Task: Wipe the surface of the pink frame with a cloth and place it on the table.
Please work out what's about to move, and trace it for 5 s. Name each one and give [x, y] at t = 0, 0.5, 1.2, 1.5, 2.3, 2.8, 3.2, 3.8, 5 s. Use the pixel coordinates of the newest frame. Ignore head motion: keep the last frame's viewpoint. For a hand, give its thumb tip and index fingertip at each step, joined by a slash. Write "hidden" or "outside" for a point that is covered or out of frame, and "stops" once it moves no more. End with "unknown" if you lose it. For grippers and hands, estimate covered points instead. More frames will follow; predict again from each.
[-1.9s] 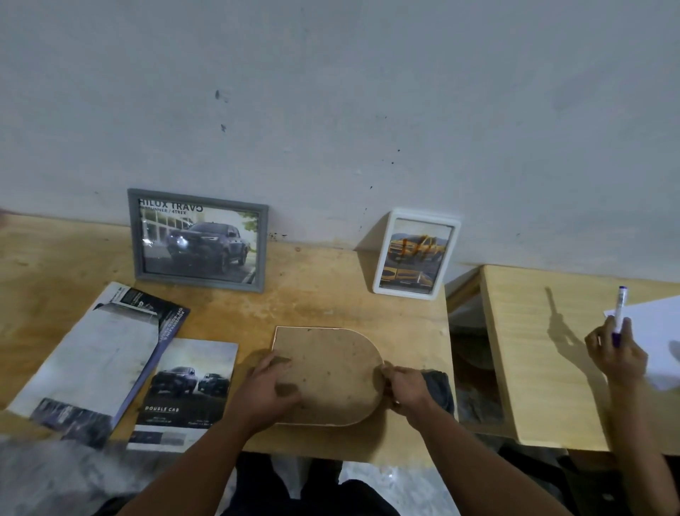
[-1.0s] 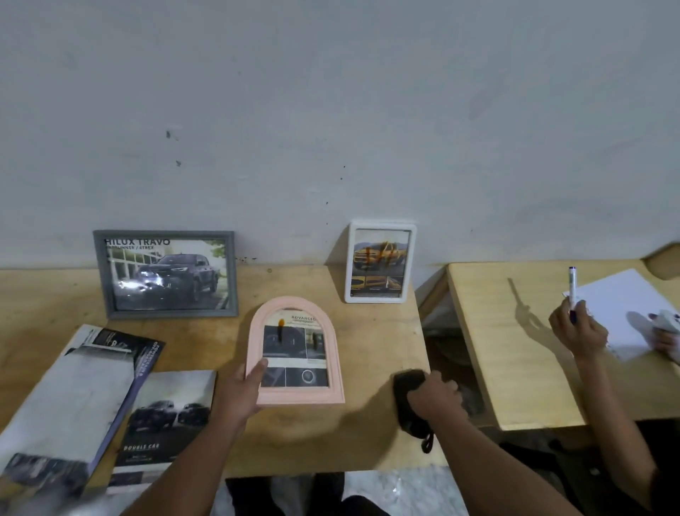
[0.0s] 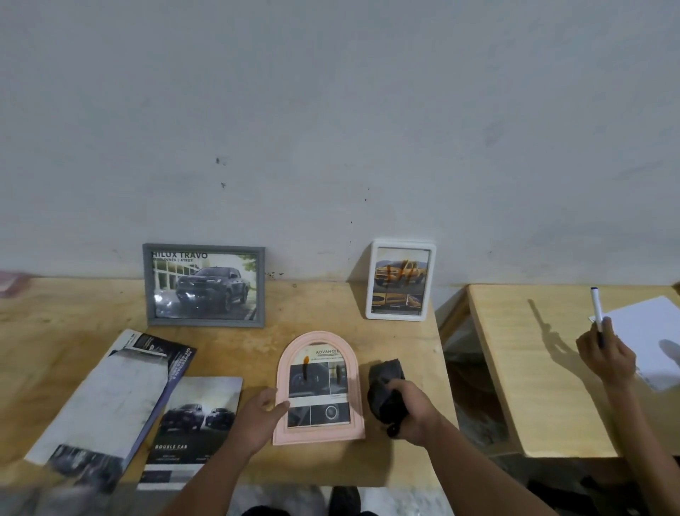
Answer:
black cloth: [387, 396] [331, 426] [286, 348] [282, 349] [275, 401] [271, 380] [277, 405] [280, 411] [291, 384]
left hand: [288, 403]/[277, 392] [275, 436]/[274, 414] [300, 435]/[280, 380] stops
right hand: [383, 392]/[379, 398] [348, 409]/[338, 420] [313, 348]/[313, 347] [307, 350]/[307, 348] [304, 407]/[296, 402] [303, 378]/[304, 375] [309, 408]/[296, 406] [312, 423]/[302, 412] [328, 387]/[324, 377]

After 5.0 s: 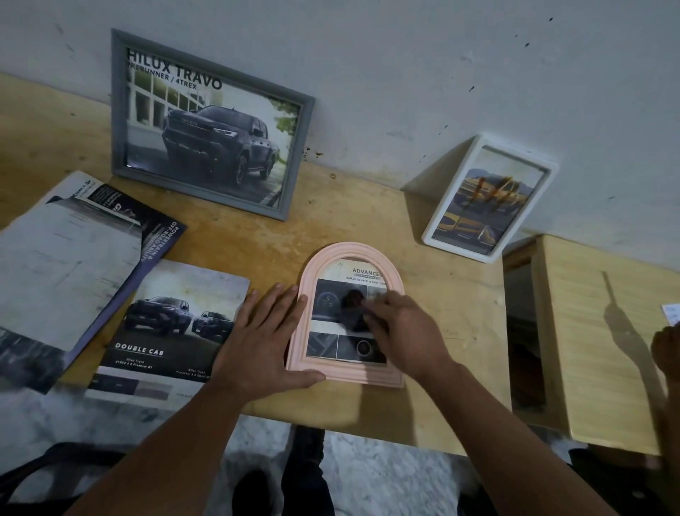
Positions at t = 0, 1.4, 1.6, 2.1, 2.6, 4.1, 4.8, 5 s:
black cloth: [355, 310] [367, 326] [359, 353] [318, 353] [341, 274] [338, 289] [368, 320] [357, 354]
right hand: [369, 318]/[362, 303] [385, 340]/[372, 327] [377, 362]/[360, 351] [334, 359]/[321, 347] [358, 276]/[347, 262] [350, 303]/[338, 284] [390, 335]/[374, 313] [379, 365]/[362, 349]

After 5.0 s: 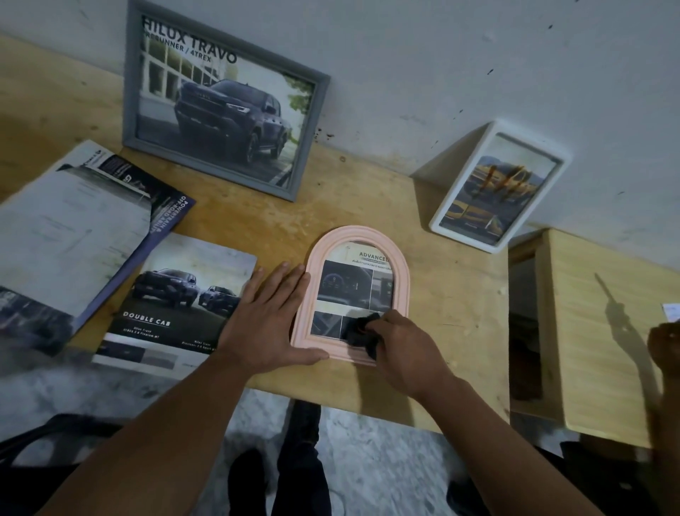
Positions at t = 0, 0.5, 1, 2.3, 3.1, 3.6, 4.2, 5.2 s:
pink arched picture frame: [352, 297] [351, 298] [352, 297] [341, 299] [347, 301] [341, 298] [380, 179] [362, 161]
black cloth: [361, 333] [361, 282] [331, 328] [436, 337] [435, 344] stops
left hand: [326, 352]/[304, 274] [327, 352]/[305, 275] [326, 351]/[305, 274] [331, 354]/[310, 294] [331, 313]/[317, 284] [336, 284]/[323, 285] [376, 152]/[352, 153] [478, 197]/[471, 180]
right hand: [382, 346]/[366, 330] [386, 282]/[359, 272] [355, 329]/[332, 319] [470, 349]/[484, 314] [428, 322]/[424, 323] [393, 295]/[395, 294] [430, 175]/[440, 167] [553, 201]/[551, 202]

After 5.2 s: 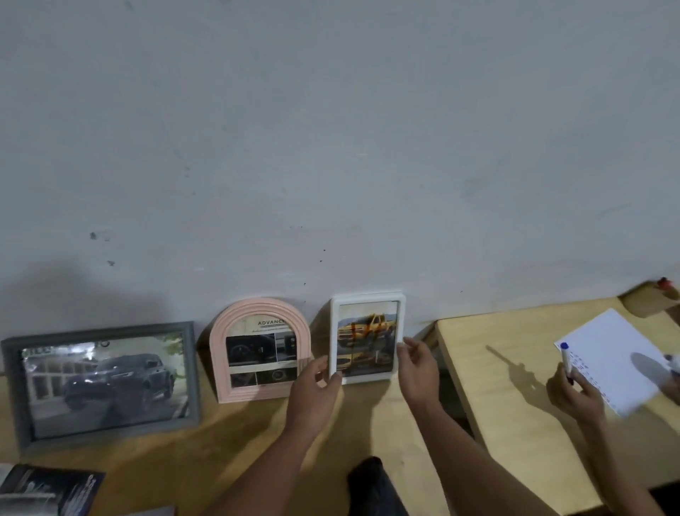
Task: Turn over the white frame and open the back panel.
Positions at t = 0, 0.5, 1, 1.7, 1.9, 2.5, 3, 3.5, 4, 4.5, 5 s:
white picture frame: [367, 338] [370, 342] [361, 394] [356, 396] [349, 405] [319, 438] [330, 467] [268, 480] outside outside outside
magazine cutout with yellow truck and safety page: [367, 339] [370, 343] [362, 396] [357, 399] [349, 407] [320, 440] [330, 469] hidden hidden hidden hidden
left hand: [338, 373]/[331, 355] [368, 348]/[332, 336] [356, 412]/[325, 387] [330, 406]/[320, 386] [313, 408]/[319, 396] [271, 434]/[288, 428] [286, 457]/[300, 443] outside/[251, 507] outside outside/[229, 473] [217, 354]/[201, 328]
right hand: [399, 346]/[402, 340] [412, 329]/[404, 322] [400, 389]/[393, 373] [394, 372]/[373, 375] [388, 375]/[370, 376] [351, 393]/[342, 410] [362, 418]/[355, 444] [296, 459]/[294, 454] outside/[306, 514] [297, 476]/[309, 457] [278, 358]/[293, 340]

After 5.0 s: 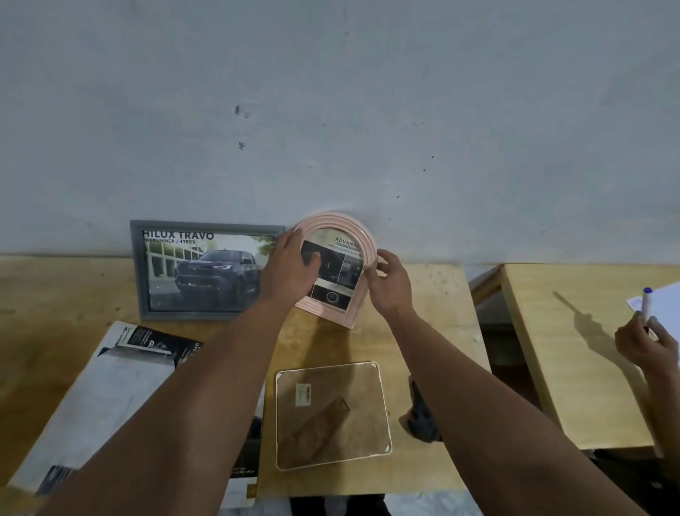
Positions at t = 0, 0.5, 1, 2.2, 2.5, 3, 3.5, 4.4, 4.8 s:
pink arched picture frame: [331, 269] [336, 269] [346, 258] stops
gray frame with truck picture: [209, 270] [209, 270] [209, 270] [207, 298] [208, 297] [205, 291] [211, 258] stops
left hand: [316, 251]/[299, 228] [323, 255]/[304, 233] [323, 250]/[305, 232] [185, 285]/[172, 296] [167, 285]/[151, 290] [146, 280]/[139, 281] [151, 255]/[136, 244] [165, 260]/[129, 249] [215, 295]/[197, 275]
right hand: [368, 264]/[380, 251] [375, 263]/[377, 255] [392, 254]/[388, 238] [278, 298]/[288, 300] [268, 306]/[269, 301] [270, 301]/[270, 286] [266, 280]/[277, 259] [266, 279]/[290, 257] [314, 304]/[328, 284]

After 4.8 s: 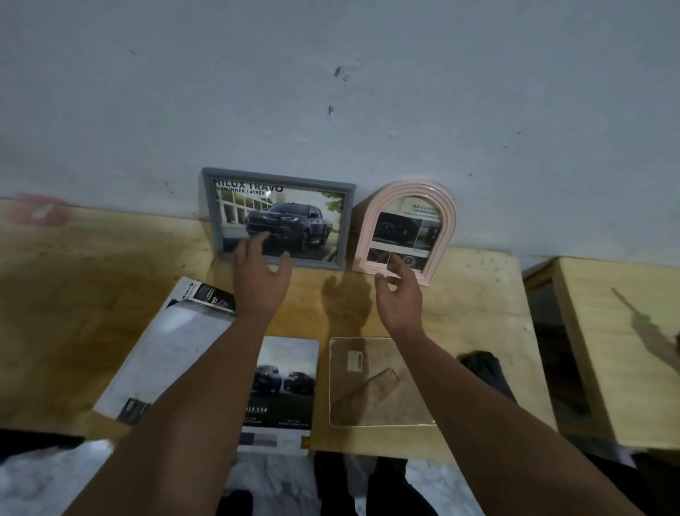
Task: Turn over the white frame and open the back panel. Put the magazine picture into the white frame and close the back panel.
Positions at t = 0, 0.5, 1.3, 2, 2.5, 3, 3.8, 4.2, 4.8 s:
white picture frame: [385, 381] [381, 382] [380, 375] [380, 372] [380, 370] [377, 367] stops
brown back panel with stand: [382, 381] [380, 382] [378, 375] [378, 371] [379, 365] [463, 333] [489, 300] stops
left hand: [287, 255]/[270, 235] [366, 437]/[348, 366] [357, 418]/[337, 353] [358, 418]/[337, 351] [358, 415]/[332, 349] [358, 407]/[331, 348] [373, 404]/[338, 345] stops
right hand: [378, 273]/[392, 256] [423, 373]/[425, 355] [405, 371]/[425, 343] [409, 368]/[434, 340] [424, 358]/[426, 340] [515, 322]/[507, 316] [522, 294]/[532, 287] [424, 364]/[425, 334] [417, 380]/[426, 342]

